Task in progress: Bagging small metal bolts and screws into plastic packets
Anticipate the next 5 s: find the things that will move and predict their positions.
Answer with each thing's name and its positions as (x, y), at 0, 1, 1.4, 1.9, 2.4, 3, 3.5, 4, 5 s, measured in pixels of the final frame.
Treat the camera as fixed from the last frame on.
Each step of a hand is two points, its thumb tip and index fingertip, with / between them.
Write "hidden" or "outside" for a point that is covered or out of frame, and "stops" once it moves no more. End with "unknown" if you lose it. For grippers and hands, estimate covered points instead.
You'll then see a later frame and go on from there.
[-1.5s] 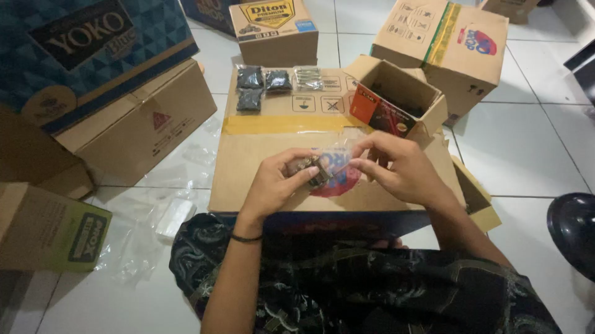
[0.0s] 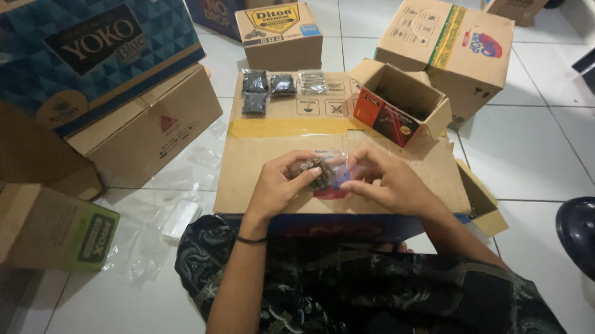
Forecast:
right hand: (344, 185)/(346, 166) (458, 196)/(470, 200) (455, 215)/(457, 196) (456, 216)/(459, 210) (466, 188)/(461, 191) (395, 169)/(389, 161) (380, 168)/(376, 162) (378, 168)/(377, 162) (388, 160)/(391, 149)

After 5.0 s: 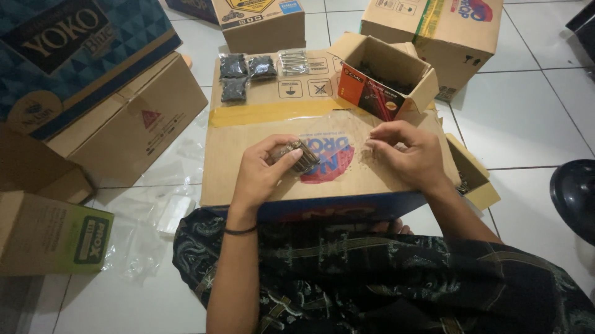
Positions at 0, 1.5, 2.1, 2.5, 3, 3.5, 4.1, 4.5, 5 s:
long metal bolt: (368, 148) (360, 151) (369, 124) (346, 130) (320, 152) hidden hidden hidden hidden
right hand: (371, 139)/(373, 128) (367, 148)/(371, 140) (368, 116)/(384, 104) (343, 127)/(353, 114) (326, 152)/(316, 140) (330, 158)/(321, 150) (491, 110)/(482, 117) (447, 173)/(445, 171) (444, 165)/(454, 162)

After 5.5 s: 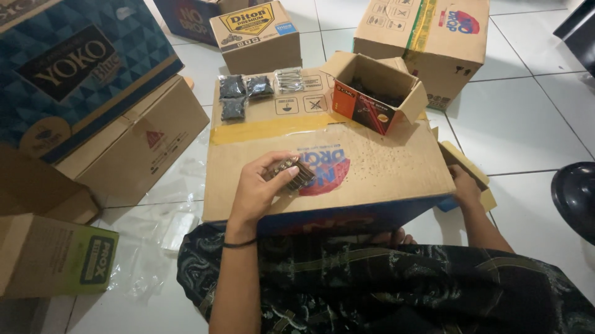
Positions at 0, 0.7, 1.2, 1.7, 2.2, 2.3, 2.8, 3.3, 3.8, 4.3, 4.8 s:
long metal bolt: hidden hidden hidden hidden (435, 149) (411, 153) (332, 142) (327, 141) (320, 164) (304, 168) hidden
right hand: (440, 176)/(444, 168) (446, 176)/(451, 172) (440, 180)/(440, 174) (467, 159)/(472, 146) (440, 144)/(439, 138) (411, 144)/(409, 143) (341, 155)/(334, 128) (339, 157)/(331, 130) (328, 168)/(317, 151) (319, 184)/(305, 154) (314, 177)/(303, 164)

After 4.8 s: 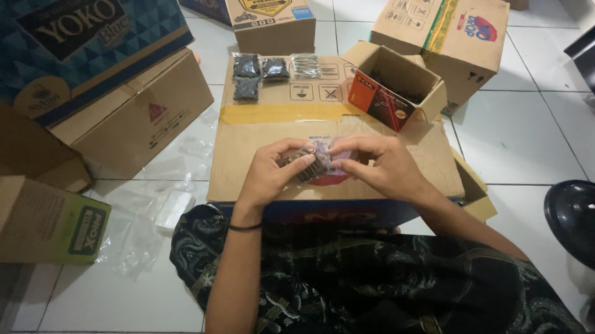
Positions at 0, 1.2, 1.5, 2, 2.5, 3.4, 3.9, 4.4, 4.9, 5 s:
long metal bolt: hidden hidden hidden hidden hidden hidden (485, 132) (365, 154) stops
right hand: (336, 163)/(328, 149) (421, 138)/(414, 136) (478, 160)/(470, 160) (455, 185)/(453, 192) (457, 183)/(456, 191) (462, 181)/(463, 177) (490, 138)/(499, 123) (362, 159)/(365, 148) (367, 158)/(372, 143) (369, 157)/(373, 146)

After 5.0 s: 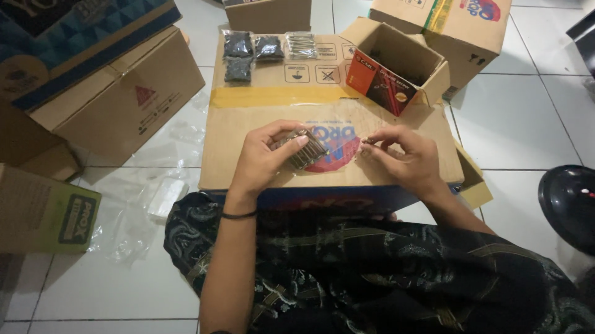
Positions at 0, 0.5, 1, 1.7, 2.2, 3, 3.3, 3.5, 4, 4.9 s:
clear plastic packet of bolts: (307, 148) (306, 149) (307, 148) (308, 147) (309, 148) (312, 147) (311, 147) (309, 141) (308, 152) (321, 161)
long metal bolt: (364, 142) (361, 146) (364, 147) (356, 116) (362, 107) (324, 140) hidden hidden hidden hidden
left hand: (310, 140)/(309, 125) (310, 141)/(310, 124) (308, 141)/(309, 124) (310, 140)/(310, 124) (311, 141)/(312, 124) (308, 141)/(308, 124) (309, 141)/(309, 125) (301, 136)/(300, 121) (311, 146)/(311, 131) (342, 132)/(315, 137)
right hand: (368, 144)/(372, 132) (363, 148)/(368, 142) (370, 144)/(376, 134) (354, 113)/(367, 94) (367, 96)/(377, 84) (331, 142)/(324, 116) (336, 139)/(332, 118) (356, 121)/(356, 89) (320, 156)/(321, 167) (325, 162)/(333, 180)

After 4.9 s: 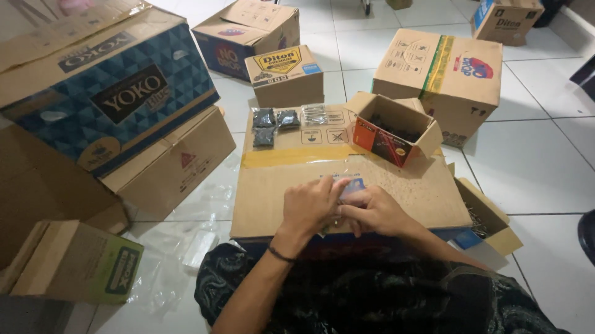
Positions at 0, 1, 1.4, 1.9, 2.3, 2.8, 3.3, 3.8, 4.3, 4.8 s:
clear plastic packet of bolts: (333, 210) (332, 216) stops
left hand: (349, 184)/(327, 190) (341, 185)/(327, 193) (355, 189)/(335, 195) (356, 192)/(337, 195) (346, 200)/(336, 204) (337, 197)/(331, 203) (336, 198)/(333, 203) (336, 196)/(330, 206) (336, 196)/(329, 207) (336, 197)/(333, 205)
right hand: (336, 210)/(344, 226) (336, 214)/(349, 227) (336, 221)/(353, 232) (339, 219)/(353, 232) (338, 220)/(351, 233) (340, 212)/(348, 226) (342, 216)/(345, 226) (494, 177)/(487, 183) (466, 217)/(469, 218) (465, 219)/(467, 224)

